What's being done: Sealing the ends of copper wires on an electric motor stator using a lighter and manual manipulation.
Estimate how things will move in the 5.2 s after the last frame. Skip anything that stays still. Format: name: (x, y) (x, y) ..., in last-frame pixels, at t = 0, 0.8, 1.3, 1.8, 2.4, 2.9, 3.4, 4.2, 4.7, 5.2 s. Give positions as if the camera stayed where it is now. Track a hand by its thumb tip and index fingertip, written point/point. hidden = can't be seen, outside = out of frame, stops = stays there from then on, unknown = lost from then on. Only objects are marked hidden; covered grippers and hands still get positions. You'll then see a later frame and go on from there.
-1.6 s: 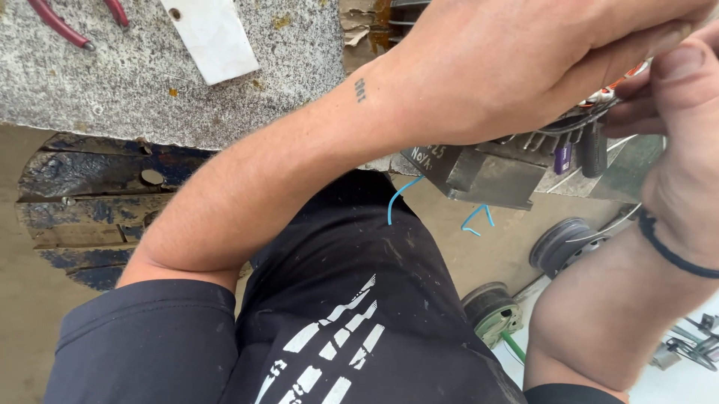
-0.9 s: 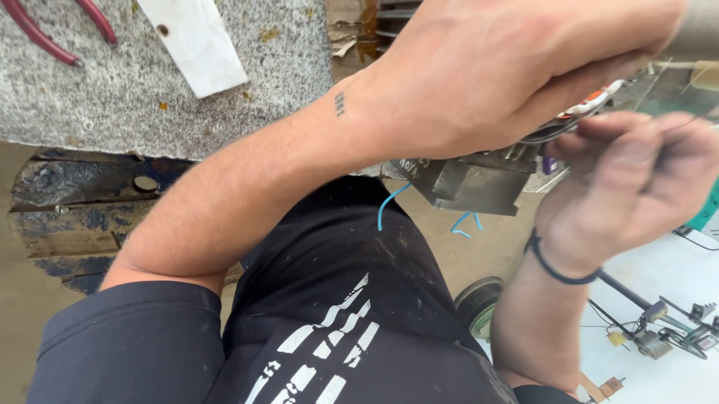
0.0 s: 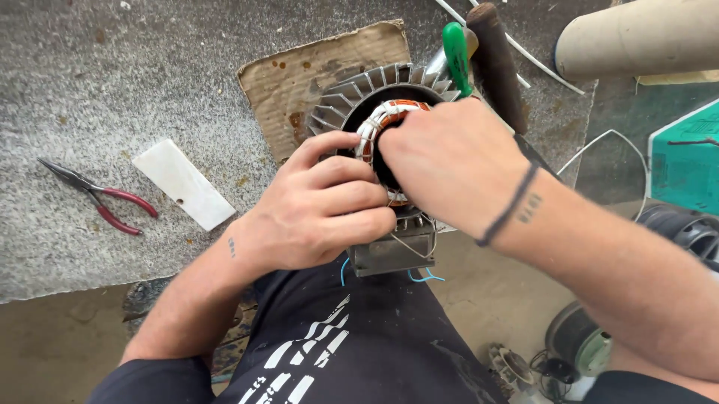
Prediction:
thin copper wire with white string: (411, 242) hidden hidden hidden (444, 220) (446, 202) (450, 193) (438, 187) (432, 183) (435, 162)
left hand: (384, 211)/(384, 217) (433, 216)/(423, 219) (419, 215)/(410, 216) (432, 216)/(418, 205) (433, 216)/(421, 207) (437, 190)/(431, 187) (434, 178)/(426, 184) (450, 178)/(434, 173) (431, 163)/(414, 170) (430, 147)/(400, 149)
right hand: (414, 153)/(421, 170) (434, 139)/(420, 145) (445, 192)/(426, 183) (441, 208)/(430, 194) (462, 186)/(435, 173) (454, 198)/(449, 198) (468, 212)/(453, 209) (452, 184)/(453, 191) (429, 177)/(440, 156) (422, 159)/(439, 151)

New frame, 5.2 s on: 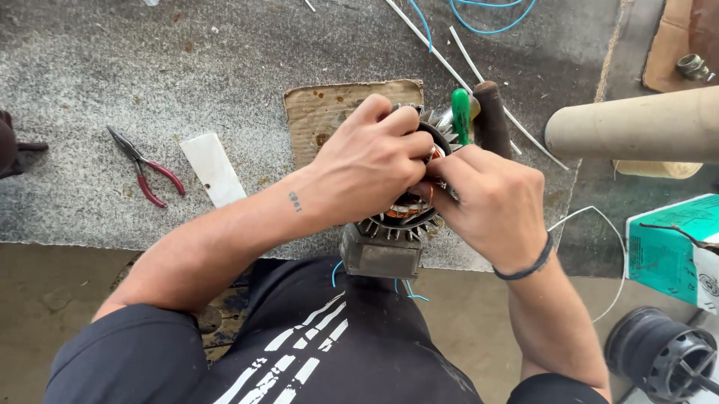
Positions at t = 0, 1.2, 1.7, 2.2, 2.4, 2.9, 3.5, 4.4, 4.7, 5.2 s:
thin copper wire with white string: (430, 185) hidden (447, 201) (463, 247) (472, 155) (498, 227) (535, 171) (487, 151) (498, 155) hidden
left hand: (428, 172)/(403, 170) (407, 167)/(394, 182) (414, 181)/(408, 179) (426, 210)/(405, 201) (424, 212)/(392, 203) (441, 211)/(417, 207) (462, 199)/(422, 201) (472, 187)/(426, 193) (491, 174)/(438, 190) (490, 184)/(441, 196)
right hand: (420, 182)/(435, 177) (421, 171)/(413, 179) (463, 209)/(467, 201) (479, 268)/(458, 271) (484, 177)/(460, 197) (521, 245)/(481, 248) (409, 200)/(413, 148) (432, 154)/(419, 103) (423, 169)/(420, 90) (424, 164)/(424, 108)

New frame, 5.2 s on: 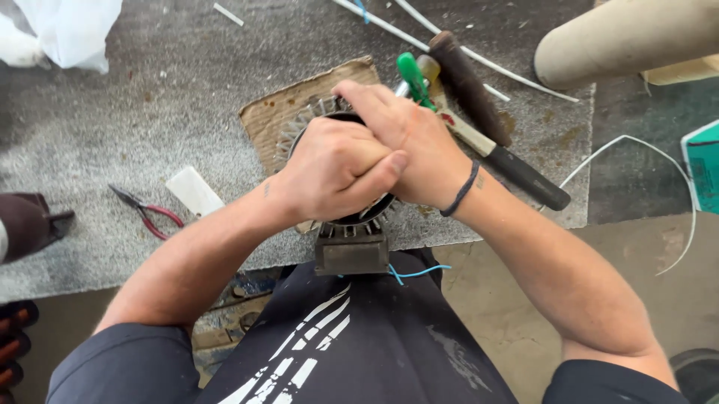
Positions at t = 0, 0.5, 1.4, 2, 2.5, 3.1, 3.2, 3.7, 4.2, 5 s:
purple lighter: (499, 193) (499, 193) (477, 235) (435, 210) (396, 213) (385, 204) (388, 205) (411, 208) (391, 179) (404, 221)
thin copper wire with white string: hidden hidden (344, 253) (342, 248) (313, 157) (363, 165) (352, 168) (377, 207) (327, 160) (362, 232)
left hand: (400, 159)/(365, 182) (333, 203)/(328, 241) (322, 254)/(331, 252) (325, 268)/(338, 267) (281, 152)/(316, 155) (324, 200)/(330, 188) (325, 202)/(331, 189) (338, 229)/(348, 215) (355, 209)/(337, 197) (359, 209)/(361, 204)
right hand: (357, 150)/(339, 93) (496, 222)/(500, 207) (490, 235)/(462, 191) (429, 226)/(436, 182) (405, 209)/(390, 202) (393, 198)/(382, 187) (394, 197)/(372, 170) (387, 209)/(374, 184) (351, 192)/(381, 194) (367, 230)/(379, 221)

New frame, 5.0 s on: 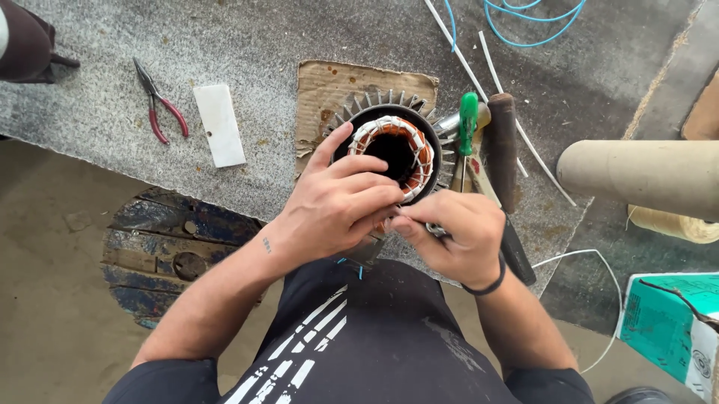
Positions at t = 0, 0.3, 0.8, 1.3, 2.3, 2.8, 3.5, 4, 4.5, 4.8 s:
purple lighter: (436, 229) (444, 255) (458, 255) (443, 245) (430, 221) (422, 211) (406, 206) (420, 187) (411, 196) (411, 186)
thin copper wire with white string: (389, 222) (415, 232) (399, 233) (405, 165) (440, 85) (436, 113) (467, 167) (477, 140) (461, 148) (467, 135)
left hand: (395, 200)/(397, 198) (388, 211)/(385, 212) (374, 200)/(376, 199) (355, 177)/(373, 165) (417, 153)/(411, 158) (407, 160)/(398, 164) (431, 169)/(444, 165) (393, 191)/(395, 182) (386, 176)/(394, 179) (374, 172)/(395, 176)
right hand: (399, 222)/(408, 220) (415, 265)/(431, 232) (438, 255)/(434, 228) (430, 249)/(425, 226) (439, 220)/(420, 213) (428, 214)/(408, 195) (395, 220)/(417, 215) (415, 201)/(414, 191) (405, 207)/(406, 201) (406, 198)/(407, 191)

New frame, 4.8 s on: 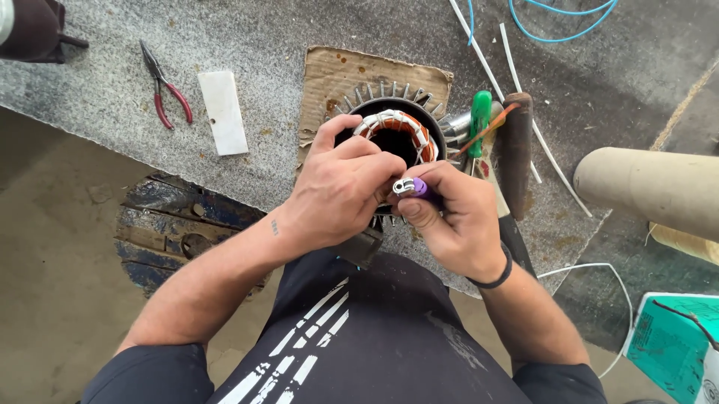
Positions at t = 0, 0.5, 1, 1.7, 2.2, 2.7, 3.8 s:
purple lighter: (411, 189) (438, 202) (437, 221) (418, 223) (414, 207) (412, 206) (406, 203)
thin copper wire with white string: (477, 137) (495, 149) (467, 176) (489, 160) (391, 163) (411, 165) (251, 56)
left hand: (374, 170)/(396, 175) (392, 185)/(395, 186) (397, 189)/(393, 189) (422, 201)/(415, 204) (411, 213)/(402, 218) (410, 216)/(399, 220) (273, 166)/(289, 167)
right hand: (404, 201)/(408, 192) (431, 220)/(423, 207) (429, 236)/(432, 197) (425, 222)/(412, 205) (419, 207)/(414, 197) (413, 209)/(411, 199) (418, 205)/(411, 193)

